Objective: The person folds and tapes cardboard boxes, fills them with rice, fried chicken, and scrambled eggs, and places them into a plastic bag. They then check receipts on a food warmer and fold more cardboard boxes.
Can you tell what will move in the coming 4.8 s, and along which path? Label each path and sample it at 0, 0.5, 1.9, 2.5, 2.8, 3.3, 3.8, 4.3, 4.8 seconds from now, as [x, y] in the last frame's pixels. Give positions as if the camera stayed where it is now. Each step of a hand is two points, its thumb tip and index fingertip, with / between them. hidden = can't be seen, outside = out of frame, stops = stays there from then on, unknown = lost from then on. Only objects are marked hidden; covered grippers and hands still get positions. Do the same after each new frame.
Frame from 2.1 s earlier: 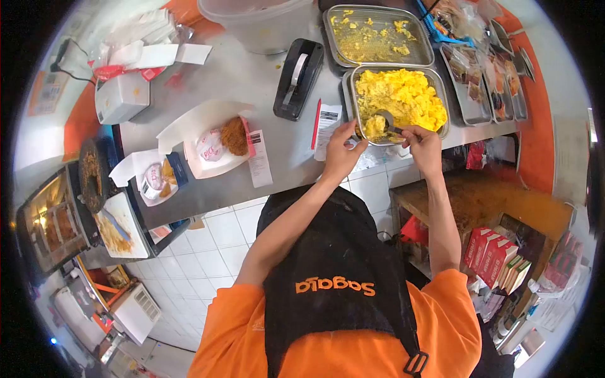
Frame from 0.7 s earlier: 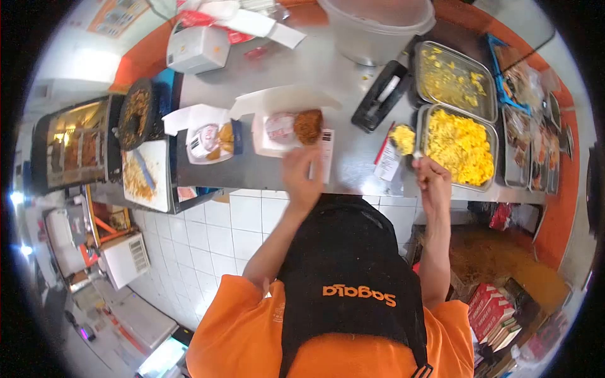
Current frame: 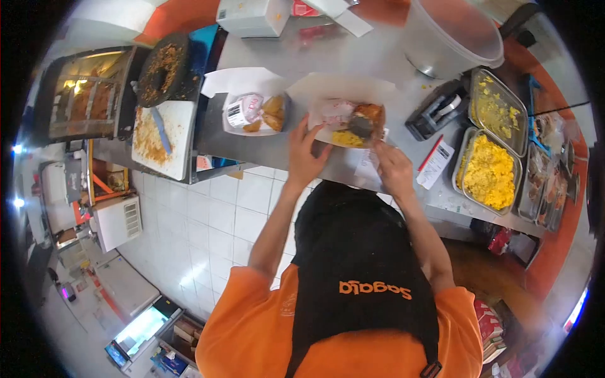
metal serving spoon: [362, 129] [365, 129] [475, 183] stops
curled paper receipt: [237, 114] [237, 114] [208, 125] [205, 136] [224, 142] [236, 142] stops
left hand: [328, 148]/[324, 126] [312, 155]/[309, 141] [209, 120]/[207, 106] [206, 133]/[203, 116] [231, 142]/[205, 117] [239, 140]/[201, 113] [234, 146]/[209, 136] [343, 190]/[340, 181] [310, 236]/[304, 230]
right hand: [383, 160]/[376, 144] [381, 159]/[373, 144] [480, 197]/[483, 194] [329, 156]/[324, 139] [265, 132]/[265, 128] [328, 169]/[325, 158] [466, 236]/[466, 235] [541, 239]/[540, 239] [542, 200]/[543, 198]

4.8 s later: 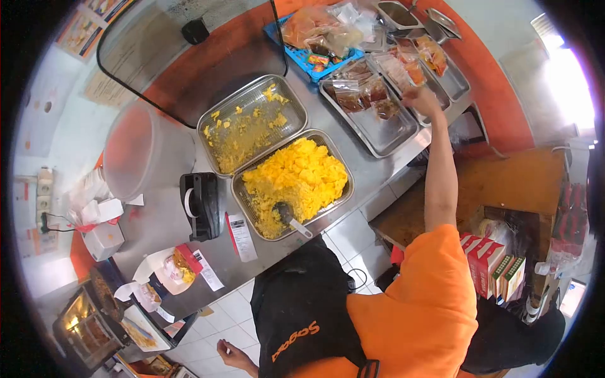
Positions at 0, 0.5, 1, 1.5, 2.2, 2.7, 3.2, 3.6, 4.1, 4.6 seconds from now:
orange sauce packet: hidden [414, 72] [403, 81] [168, 272] [164, 281] [164, 281] [164, 281] [164, 281] [164, 281] hidden
green sauce packet: hidden hidden hidden [94, 230] hidden hidden hidden [160, 283] [164, 277] [164, 277]
left hand: [224, 343]/[220, 341] [251, 342]/[251, 342] [223, 339]/[222, 336] [90, 303]/[86, 300] [168, 322]/[167, 319] [182, 326]/[181, 323] [165, 297]/[156, 291] [165, 290]/[157, 282] [166, 289]/[157, 282] [175, 312]/[168, 307]
right hand: [404, 101]/[406, 93] [400, 85]/[403, 75] [408, 87]/[408, 79] [164, 285]/[164, 277] [137, 157]/[140, 147] [141, 165]/[143, 156] [87, 217]/[91, 210] [162, 288]/[159, 281] [206, 267]/[206, 259] [244, 244]/[250, 240]

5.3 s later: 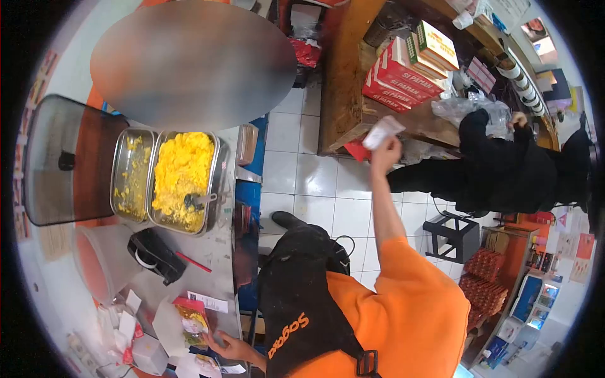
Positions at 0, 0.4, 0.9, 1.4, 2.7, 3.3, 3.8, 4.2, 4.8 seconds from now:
short paper receipt: [383, 132] [408, 117] [407, 120] [407, 120] [408, 116] [407, 117] [410, 115] [411, 118] [473, 97]
left hand: [217, 334]/[209, 332] [218, 329]/[212, 326] [219, 337]/[210, 334] [235, 334]/[232, 330] [227, 316]/[223, 314] [228, 314]/[224, 311] [224, 315]/[220, 312] [229, 319]/[226, 316] [434, 72]/[442, 21]
right hand: [385, 138]/[385, 138] [407, 117]/[412, 121] [409, 118]/[424, 125] [322, 205]/[319, 201] [402, 119]/[406, 113] [398, 118]/[405, 112] [411, 114]/[422, 109] [407, 125]/[421, 128] [471, 106]/[472, 105]

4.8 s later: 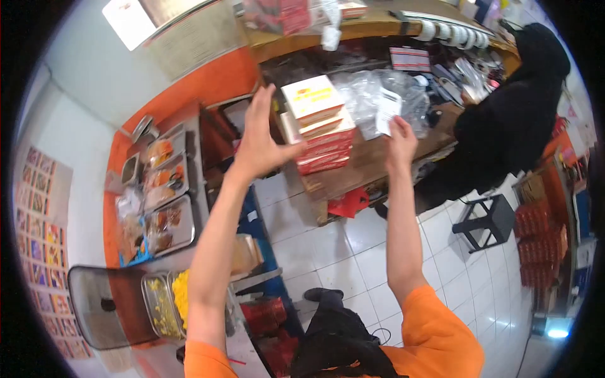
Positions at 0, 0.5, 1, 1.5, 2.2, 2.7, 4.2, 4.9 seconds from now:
short paper receipt: [388, 111] [329, 113] hidden hidden hidden hidden hidden hidden
red pen: [236, 361] [236, 361] [236, 361] [236, 361] [236, 374] outside outside outside
small white box with yellow print: [312, 97] [307, 78] [234, 174] hidden hidden hidden hidden hidden
left hand: [301, 148]/[270, 92] [312, 105]/[289, 72] [271, 338]/[255, 322] outside outside outside outside outside
right hand: [390, 123]/[393, 119] [339, 111]/[352, 106] [328, 272]/[329, 272] [220, 362]/[223, 357] [236, 372]/[233, 371] outside outside/[230, 373] outside

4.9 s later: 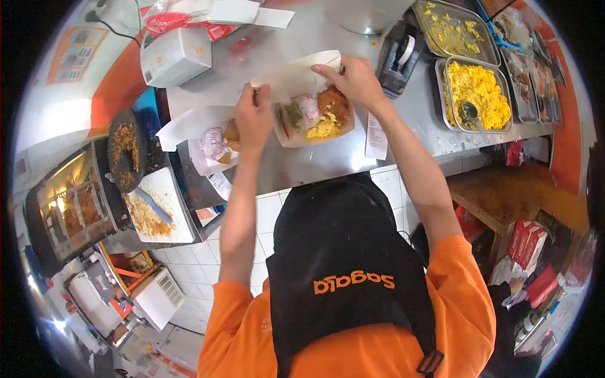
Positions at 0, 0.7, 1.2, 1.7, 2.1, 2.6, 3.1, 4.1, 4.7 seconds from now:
left hand: [266, 91]/[264, 79] [265, 118]/[254, 99] [282, 129]/[251, 110] [274, 137]/[283, 113] [276, 133]/[278, 107] [279, 145]/[281, 123] [310, 147]/[311, 95] [320, 141]/[317, 137] [319, 139]/[317, 132]
right hand: [320, 76]/[325, 64] [354, 81]/[344, 71] [356, 79]/[346, 69] [360, 115]/[344, 102] [357, 111]/[340, 92] [366, 115]/[346, 102] [347, 133]/[317, 98] [401, 88]/[397, 84] [334, 136]/[329, 146]

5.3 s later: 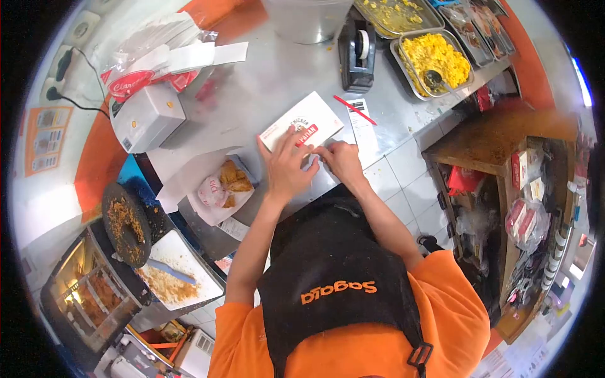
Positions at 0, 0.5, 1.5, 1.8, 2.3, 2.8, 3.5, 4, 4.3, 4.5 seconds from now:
red and white cardboard meal box: [302, 128] [303, 129] [351, 127] [380, 118] [371, 121] stops
blue and white cardboard meal box: [223, 187] [223, 187] [223, 187] [223, 187] [223, 187] [233, 183] [240, 177] [247, 175] [252, 172] [252, 172]
curled paper receipt: [234, 228] [234, 228] [234, 228] [234, 228] [234, 228] [247, 224] [246, 223] hidden hidden hidden
long paper receipt: [362, 126] [371, 122] [381, 143] [390, 144] stops
red pen: [354, 111] [367, 105] [417, 107] stops
left hand: [314, 158]/[311, 151] [321, 148]/[286, 112] [366, 153]/[348, 111] [384, 150]/[372, 109] [234, 241]/[224, 237] [241, 236]/[231, 229] [212, 196]/[208, 191] [203, 233]/[198, 227] [259, 246]/[254, 244] [280, 240]/[273, 239]
right hand: [319, 149]/[330, 158] [385, 114]/[387, 113] [393, 145]/[399, 137] [401, 140]/[406, 134] [286, 182]/[289, 172] [251, 151]/[254, 122] [260, 153]/[265, 145] [424, 113]/[417, 107] [511, 46]/[517, 48] [484, 23]/[494, 21]

